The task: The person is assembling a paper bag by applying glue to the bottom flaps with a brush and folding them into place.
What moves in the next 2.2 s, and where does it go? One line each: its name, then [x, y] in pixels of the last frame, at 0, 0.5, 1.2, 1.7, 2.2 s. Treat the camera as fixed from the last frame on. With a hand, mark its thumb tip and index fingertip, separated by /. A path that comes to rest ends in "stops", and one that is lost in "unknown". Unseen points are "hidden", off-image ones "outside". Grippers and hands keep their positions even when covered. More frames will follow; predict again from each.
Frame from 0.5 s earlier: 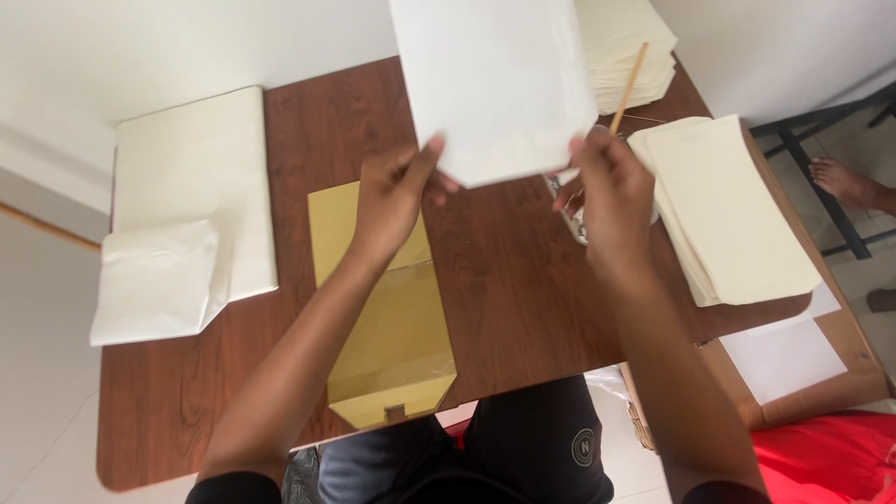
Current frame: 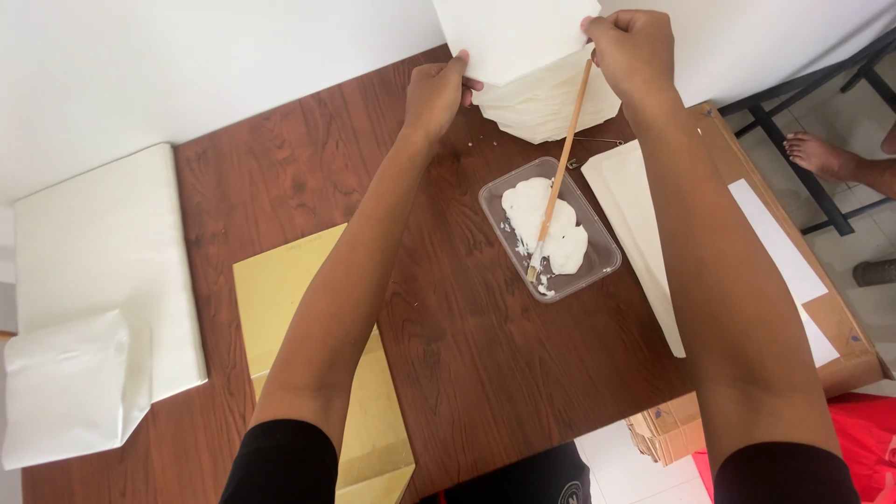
white paper bag: [515, 25] [529, 50] [538, 66] hidden hidden
left hand: [462, 54]/[473, 95] [493, 71]/[477, 76] [522, 88]/[514, 80] [226, 240]/[227, 252] [25, 410]/[2, 416]
right hand: [589, 28]/[598, 57] [598, 47]/[624, 74] [599, 108]/[624, 124] unknown

